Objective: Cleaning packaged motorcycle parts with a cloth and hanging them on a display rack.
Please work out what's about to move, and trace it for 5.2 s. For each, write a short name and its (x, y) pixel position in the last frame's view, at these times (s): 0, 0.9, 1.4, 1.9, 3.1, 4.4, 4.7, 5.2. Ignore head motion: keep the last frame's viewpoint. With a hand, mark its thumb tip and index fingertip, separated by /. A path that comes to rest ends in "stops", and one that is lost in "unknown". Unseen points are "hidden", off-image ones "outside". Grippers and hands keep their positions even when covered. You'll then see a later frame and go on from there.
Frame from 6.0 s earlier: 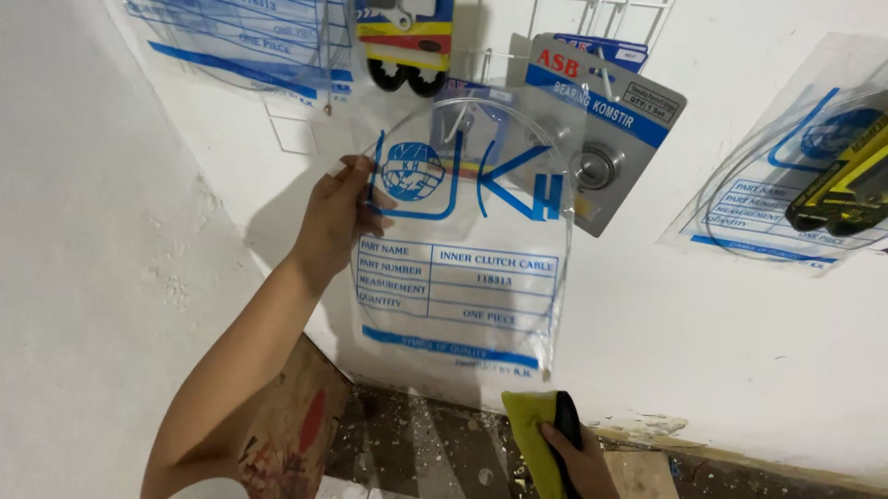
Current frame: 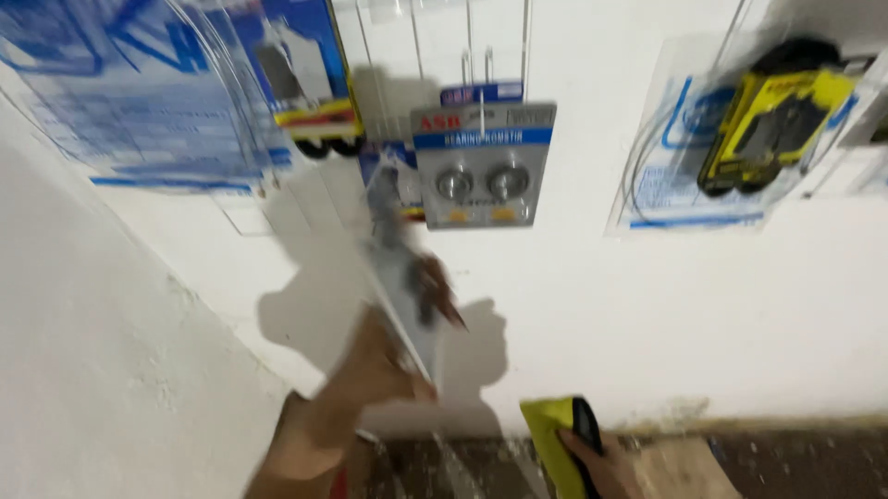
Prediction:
yellow cleaning cloth with black trim: (559, 441) (559, 445) (543, 430) (524, 444) (526, 468) (535, 441) (521, 454) (513, 444)
blue light bulb blister pack: (402, 298) (507, 428) (475, 410) (488, 424) (491, 439) (496, 412) (486, 400) (492, 392)
left hand: (435, 385)/(415, 293) (482, 444)/(473, 404) (470, 430)/(468, 425) (480, 454)/(479, 419) (472, 464)/(475, 429) (476, 444)/(488, 415) (478, 439)/(487, 410) (481, 438)/(490, 403)
right hand: (569, 438)/(565, 444) (552, 427)/(557, 428) (536, 447)/(546, 410) (518, 463)/(520, 428) (520, 483)/(518, 457) (531, 451)/(531, 427) (515, 470)/(520, 441) (502, 453)/(510, 434)

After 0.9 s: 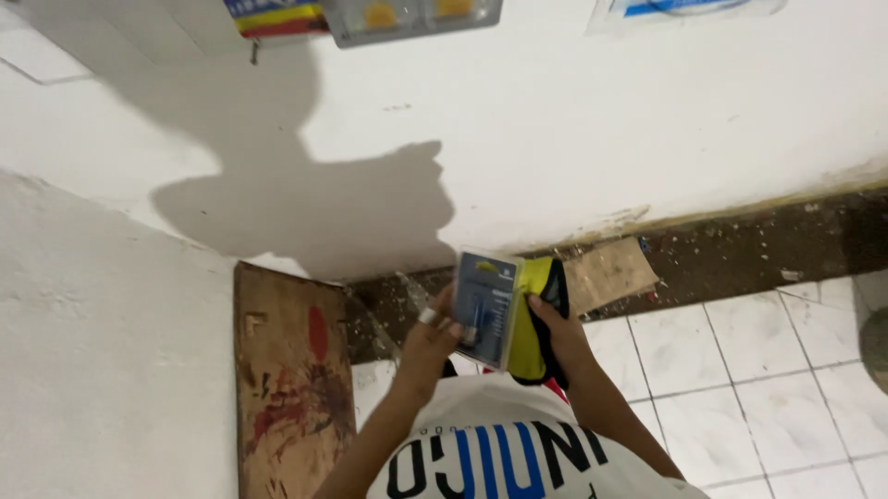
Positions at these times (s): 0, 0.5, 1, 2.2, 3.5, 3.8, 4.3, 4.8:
yellow cleaning cloth with black trim: (537, 316) (527, 310) (510, 331) (513, 355) (522, 328) (508, 344) (500, 337) (499, 333)
blue light bulb blister pack: (486, 308) (454, 299) (468, 312) (470, 321) (477, 299) (467, 289) (473, 282) (474, 282)
left hand: (461, 327)/(448, 285) (450, 321)/(447, 314) (462, 344)/(459, 308) (451, 347)/(452, 312) (458, 335)/(469, 303) (460, 332)/(468, 299) (463, 330)/(471, 293) (462, 327)/(474, 294)
right hand: (532, 301)/(533, 298) (519, 328)/(530, 290) (504, 350)/(504, 314) (507, 371)/(503, 345) (518, 338)/(517, 314) (502, 362)/(506, 330) (489, 348)/(496, 326) (488, 341)/(492, 323)

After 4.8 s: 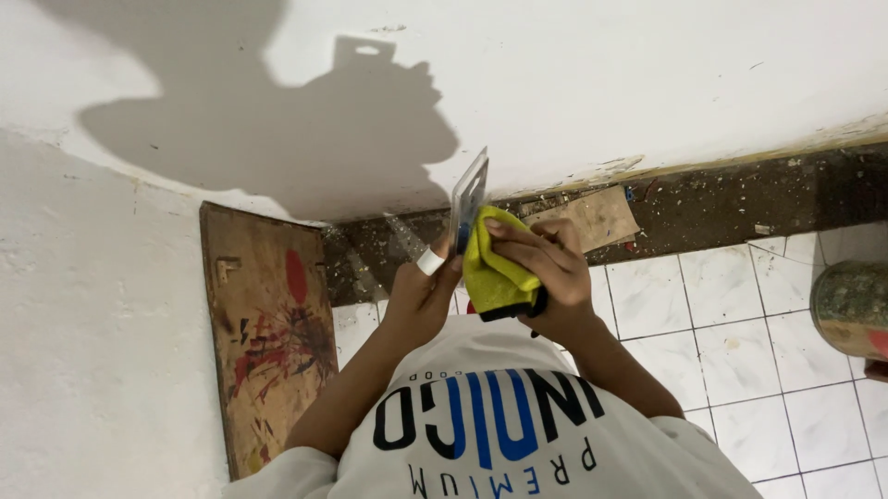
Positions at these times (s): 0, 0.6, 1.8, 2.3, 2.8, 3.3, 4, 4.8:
yellow cleaning cloth with black trim: (498, 265) (480, 285) (506, 257) (512, 248) (505, 259) (511, 265) (511, 278) (506, 309)
blue light bulb blister pack: (469, 208) (454, 199) (487, 211) (478, 246) (482, 220) (486, 222) (431, 205) (456, 236)
left hand: (457, 260)/(470, 222) (444, 248)/(456, 210) (459, 278)/(476, 256) (463, 281)/(480, 260) (459, 279)/(478, 254) (463, 280)/(480, 260) (403, 241)/(409, 233) (415, 256)/(431, 246)
right hand: (487, 275)/(491, 255) (480, 296)/(481, 262) (501, 274)/(505, 230) (516, 270)/(517, 221) (494, 276)/(509, 239) (494, 305)/(509, 237) (509, 300)/(505, 260) (500, 309)/(494, 286)

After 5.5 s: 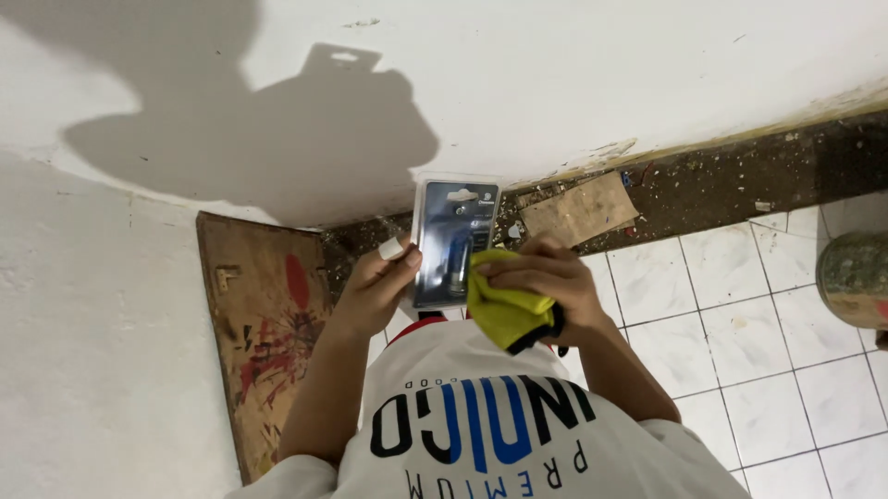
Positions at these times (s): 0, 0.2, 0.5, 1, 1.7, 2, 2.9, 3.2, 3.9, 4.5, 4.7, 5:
yellow cleaning cloth with black trim: (508, 302) (542, 264) (555, 262) (634, 235) (616, 252) (568, 260) (505, 242) (491, 251) (523, 221) (501, 240) (521, 213) (518, 231)
blue light bulb blister pack: (454, 243) (482, 255) (526, 205) (577, 164) (538, 159) (494, 166) (449, 170) (428, 167) (447, 186) (454, 175) (468, 183) (468, 184)
left hand: (419, 257)/(435, 265) (449, 272)/(466, 259) (499, 241)/(518, 214) (562, 226)/(568, 185) (542, 226)/(534, 183) (504, 232)/(490, 192) (450, 235)/(450, 197) (438, 228)/(431, 188) (447, 244)/(446, 210) (458, 229)/(457, 185) (456, 245)/(463, 212) (460, 242)/(464, 203)
right hand: (500, 301)/(494, 279) (522, 265)/(528, 236) (549, 273)/(541, 239) (626, 241)/(618, 212) (619, 253)/(599, 227) (567, 255)/(554, 232) (510, 237)/(492, 217) (484, 254)/(477, 228) (521, 233)/(509, 189) (503, 262)/(494, 217) (519, 246)/(510, 187) (506, 219)/(499, 201)

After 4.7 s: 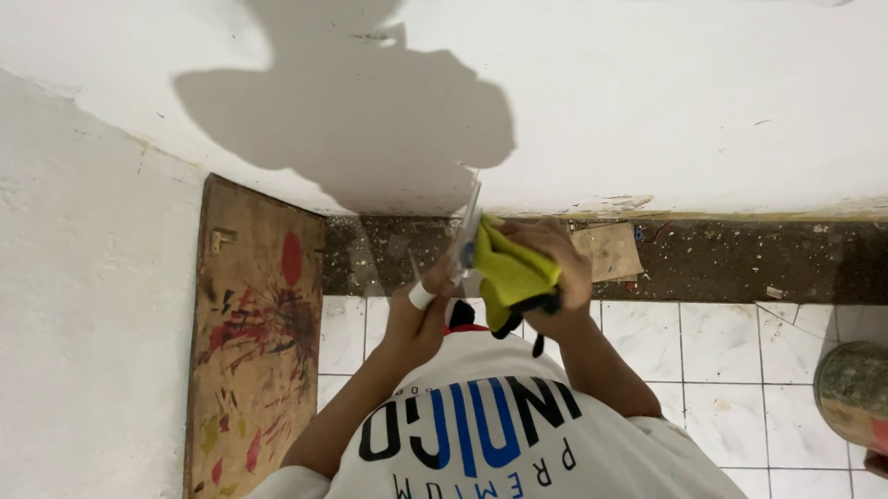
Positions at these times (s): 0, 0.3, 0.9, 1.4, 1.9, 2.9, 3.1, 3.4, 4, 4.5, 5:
yellow cleaning cloth with black trim: (511, 273) (501, 293) (504, 292) (476, 306) (487, 297) (507, 279) (499, 276) (478, 265) (493, 263) (515, 257) (501, 282)
blue light bulb blister pack: (466, 233) (465, 234) (440, 227) (433, 220) (421, 215) (423, 217) (415, 216) (414, 217) (428, 219) (430, 215) (424, 209)
left hand: (442, 288)/(455, 260) (446, 287)/(457, 253) (426, 281)/(431, 246) (429, 279)/(436, 250) (404, 266)/(402, 229) (405, 265)/(399, 229) (405, 268)/(400, 232) (416, 272)/(404, 231) (433, 278)/(421, 238) (423, 270)/(415, 229) (417, 264)/(405, 223)
right hand: (502, 304)/(506, 245) (491, 280)/(489, 260) (507, 300)/(499, 260) (468, 311)/(467, 283) (487, 307)/(480, 272) (500, 277)/(514, 239) (481, 265)/(489, 234) (484, 345)/(480, 230) (477, 288)/(503, 265) (505, 255)/(514, 230) (497, 264)/(491, 246)

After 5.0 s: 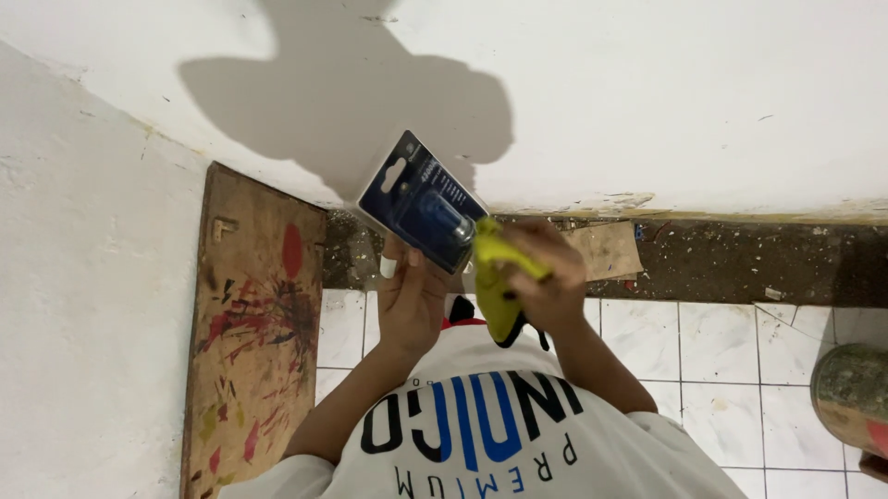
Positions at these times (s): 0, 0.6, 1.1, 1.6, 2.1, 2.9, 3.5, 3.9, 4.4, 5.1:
yellow cleaning cloth with black trim: (501, 277) (499, 267) (507, 258) (500, 260) (504, 270) (508, 264) (503, 269) (508, 290) (512, 282) (529, 244)
blue light bulb blister pack: (423, 202) (424, 206) (426, 209) (428, 209) (439, 213) (462, 231) (454, 225) (435, 217) (437, 218) (470, 237)
left hand: (416, 259)/(404, 217) (428, 265)/(415, 224) (419, 262)/(405, 223) (424, 261)/(412, 219) (418, 258)/(412, 220) (420, 259)/(423, 218) (409, 254)/(412, 214) (394, 243)/(393, 204) (397, 243)/(397, 206) (426, 257)/(430, 218)
right hand: (497, 259)/(491, 241) (497, 246)/(496, 227) (505, 242)/(509, 220) (497, 248)/(498, 227) (496, 259)/(494, 241) (496, 260)/(493, 243) (497, 269)/(491, 248) (498, 281)/(490, 261) (503, 271)/(497, 246) (524, 231)/(523, 214)

